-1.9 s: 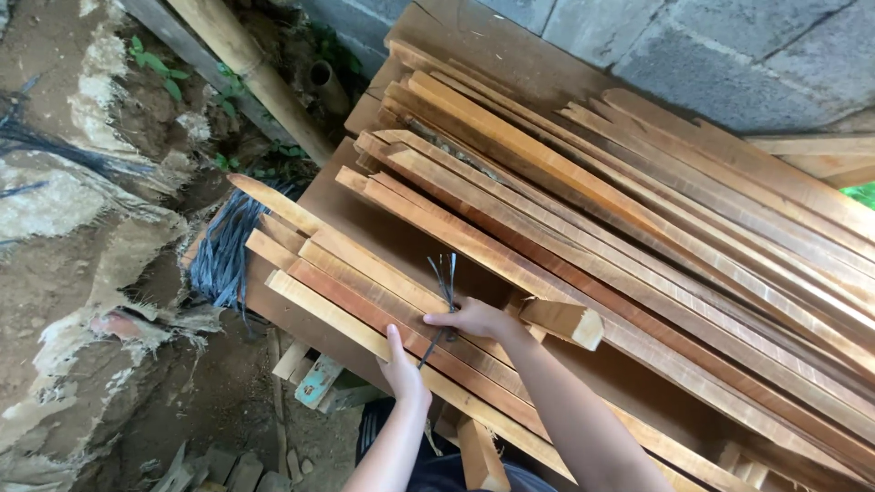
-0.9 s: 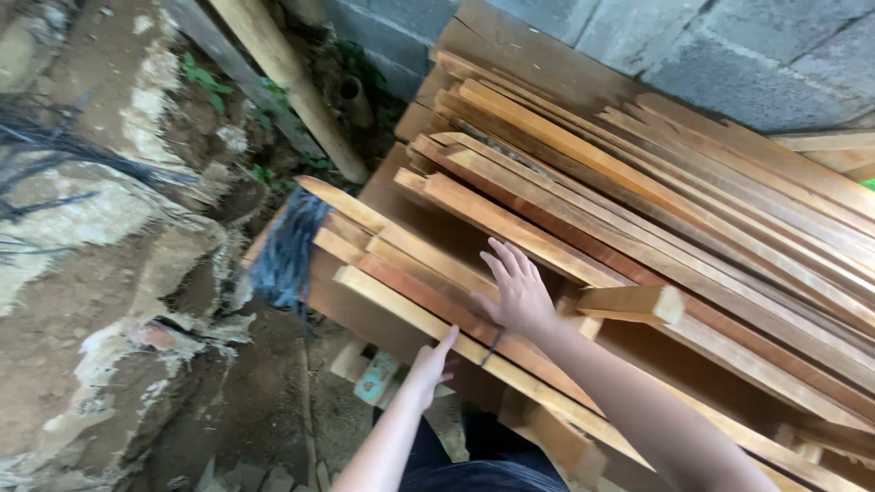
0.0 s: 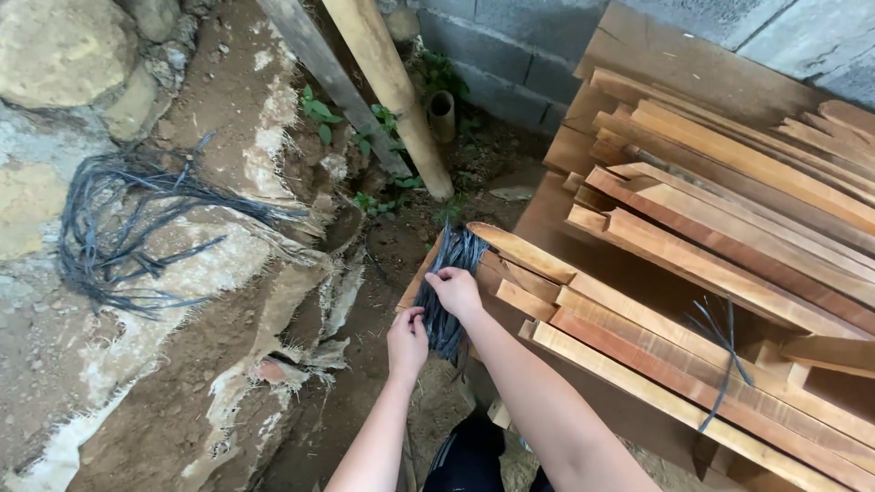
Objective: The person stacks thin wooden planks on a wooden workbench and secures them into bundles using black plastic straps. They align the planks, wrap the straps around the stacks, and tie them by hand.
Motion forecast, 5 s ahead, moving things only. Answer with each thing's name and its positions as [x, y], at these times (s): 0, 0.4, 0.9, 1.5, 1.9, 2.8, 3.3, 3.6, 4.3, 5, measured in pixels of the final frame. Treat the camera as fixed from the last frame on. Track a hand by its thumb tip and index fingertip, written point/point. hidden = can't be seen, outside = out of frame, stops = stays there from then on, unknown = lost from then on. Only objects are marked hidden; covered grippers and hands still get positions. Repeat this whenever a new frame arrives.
black plastic strap: [440, 271] [460, 272] [697, 304] outside outside outside outside outside outside outside
left hand: [420, 319]/[425, 312] [428, 315]/[425, 309] [475, 328]/[467, 316] [733, 425]/[729, 391] [725, 421]/[726, 380] outside outside outside outside outside
right hand: [424, 279]/[433, 280] [456, 274]/[454, 280] [691, 307]/[675, 306] [874, 439]/[857, 431] outside outside outside outside outside outside

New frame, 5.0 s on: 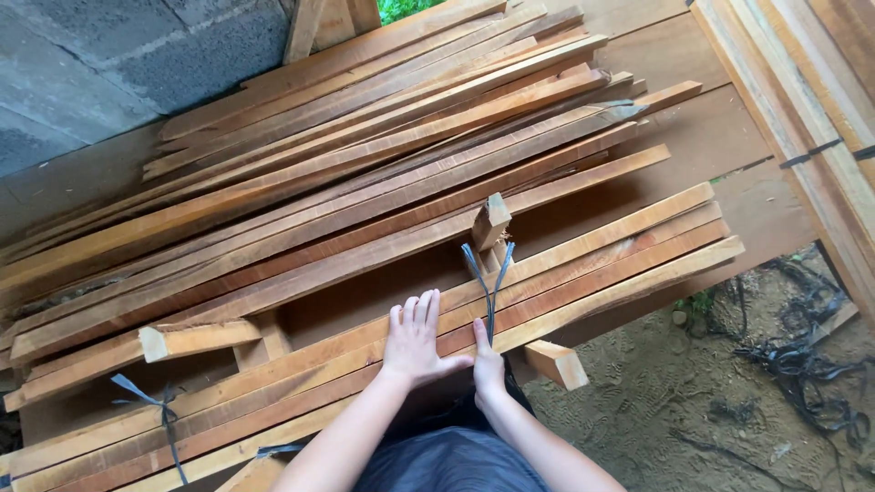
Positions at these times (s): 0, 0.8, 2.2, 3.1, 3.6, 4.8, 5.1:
black plastic strap: [489, 338] [494, 341] [479, 376] [445, 262] [434, 274] [444, 284] [443, 278]
left hand: [472, 362]/[428, 292] [461, 363]/[439, 291] [436, 281]/[426, 273] [455, 271]/[456, 273] [438, 275]/[439, 272] [437, 299]/[442, 280] [449, 269]/[451, 277]
right hand: [478, 325]/[470, 338] [484, 339]/[486, 368] [468, 383]/[470, 386] [473, 376]/[474, 382] [463, 368]/[472, 381] [447, 277]/[440, 286] [440, 278]/[435, 287]

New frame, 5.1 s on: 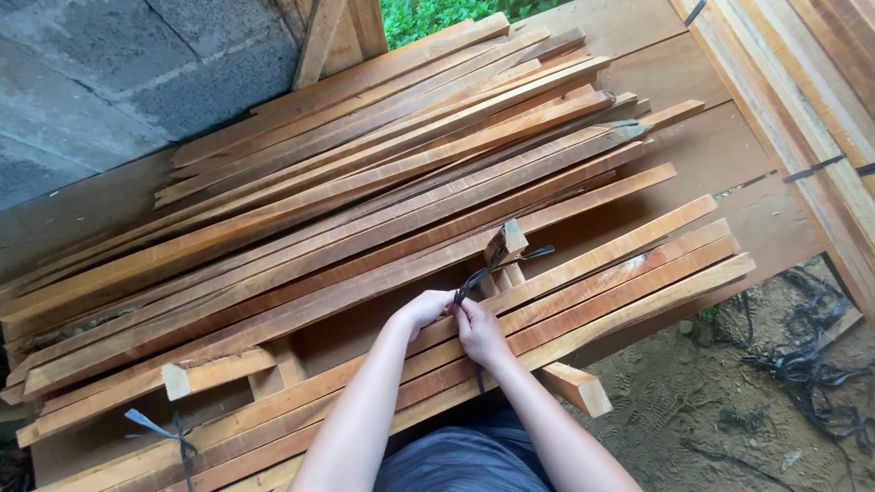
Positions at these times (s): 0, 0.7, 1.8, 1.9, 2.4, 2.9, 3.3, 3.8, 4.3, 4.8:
black plastic strap: [458, 303] [455, 307] [452, 304] [449, 307] [457, 304] [459, 308] [462, 315] [456, 311] [458, 323] [460, 315]
left hand: [463, 293]/[464, 301] [451, 315]/[454, 312] [463, 290]/[463, 299] [451, 282]/[461, 294] [460, 292]/[456, 313] [457, 309]/[460, 305] [461, 301]/[458, 313] [449, 292]/[453, 308] [444, 285]/[454, 297] [441, 284]/[453, 294]
right hand: [456, 305]/[451, 314] [464, 309]/[451, 301] [453, 314]/[450, 315] [455, 316]/[445, 312] [468, 297]/[457, 308] [466, 319]/[458, 298] [466, 326]/[462, 322] [464, 318]/[453, 310] [455, 331]/[457, 339] [457, 317]/[458, 333]

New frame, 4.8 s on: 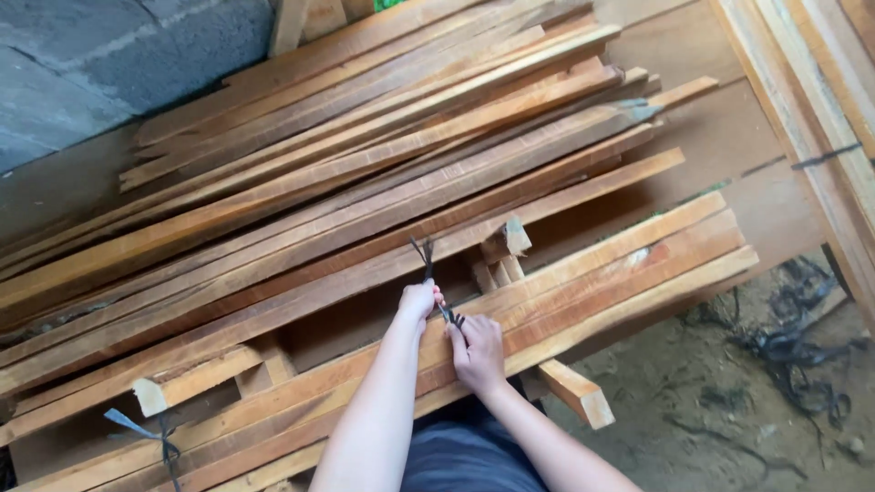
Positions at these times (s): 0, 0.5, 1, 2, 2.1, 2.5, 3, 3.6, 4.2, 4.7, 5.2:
black plastic strap: [450, 317] [448, 316] [449, 318] [448, 324] [449, 325] [443, 330] [444, 328] [447, 323] [443, 330] [438, 297] [440, 300]
left hand: [430, 281]/[442, 291] [436, 288]/[446, 299] [426, 283]/[437, 292] [430, 325]/[427, 327] [431, 324]/[429, 326] [429, 325]/[426, 319] [447, 304]/[452, 312] [439, 286]/[446, 294] [435, 293]/[443, 298] [422, 283]/[429, 287] [439, 285]/[448, 288]
right hand: [448, 324]/[448, 341] [439, 320]/[444, 340] [441, 321]/[448, 342] [444, 329]/[448, 348] [444, 331]/[448, 350] [440, 339]/[443, 336] [440, 338]/[441, 338] [442, 331]/[448, 347] [446, 348]/[440, 341] [439, 309]/[444, 309] [442, 310]/[440, 312]

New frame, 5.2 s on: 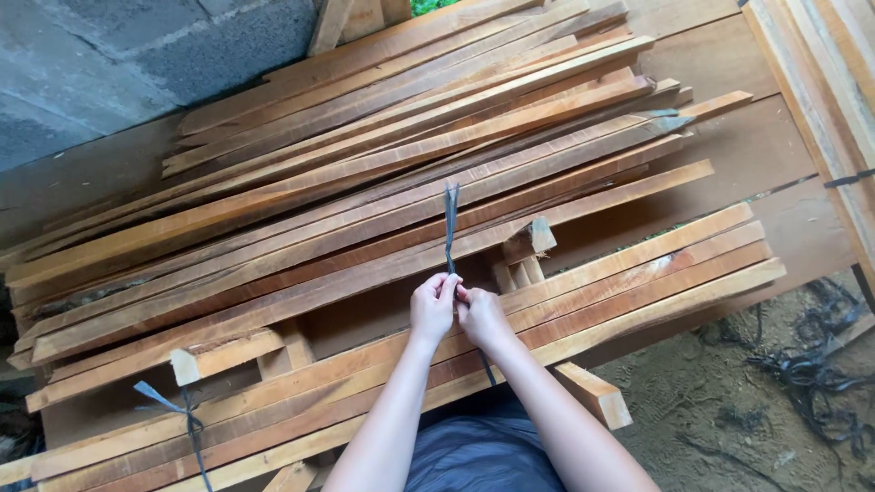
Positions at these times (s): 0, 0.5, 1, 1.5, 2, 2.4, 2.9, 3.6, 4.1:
black plastic strap: [457, 292] [460, 300] [463, 301] [463, 303] [465, 304] [467, 305] [466, 303] [474, 321] [469, 324]
left hand: [456, 278]/[465, 281] [454, 309]/[458, 300] [461, 311]/[467, 299] [457, 307]/[462, 302] [457, 308]/[461, 306] [463, 301]/[463, 299] [459, 299]/[460, 297] [464, 298]/[463, 299] [471, 290]/[469, 299]
right hand: [458, 303]/[455, 305] [457, 301]/[457, 309] [459, 299]/[460, 311] [462, 307]/[454, 306] [469, 307]/[463, 303] [467, 306]/[463, 314] [468, 306]/[475, 312] [480, 334]/[485, 346] [472, 336]/[476, 337]

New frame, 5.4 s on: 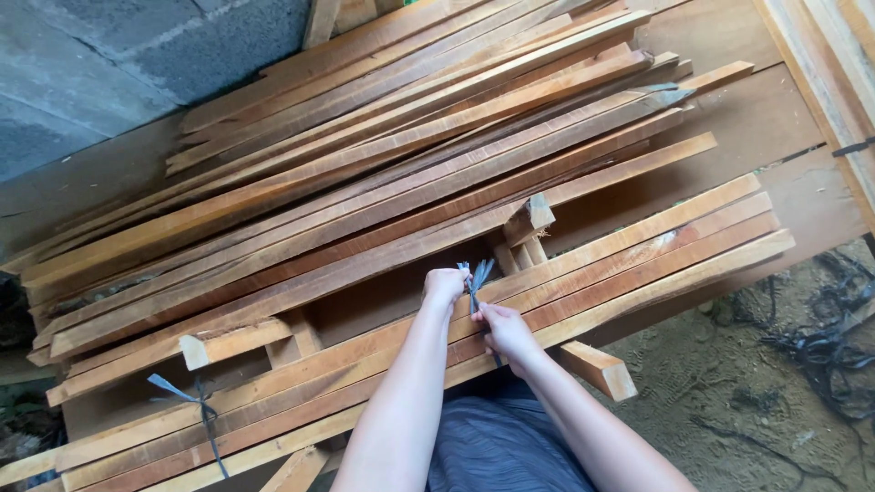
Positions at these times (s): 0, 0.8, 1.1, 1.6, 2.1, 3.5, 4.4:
bundle of thin wooden planks: [421, 343] [421, 343] [421, 343] [421, 343] [421, 343] [431, 370] [434, 356]
black plastic strap: [476, 303] [466, 297] [466, 286] [461, 301] [465, 336] [465, 336] [507, 365]
left hand: [470, 274]/[468, 279] [474, 295]/[470, 292] [473, 305]/[474, 306] [464, 307]/[462, 299] [429, 351]/[405, 322] [393, 421]/[408, 414] [408, 405]/[412, 386]
right hand: [483, 306]/[473, 320] [463, 277]/[470, 280] [463, 275]/[466, 285] [457, 271]/[466, 251] [443, 347]/[446, 310] [403, 371]/[426, 334] [412, 400]/[427, 332]

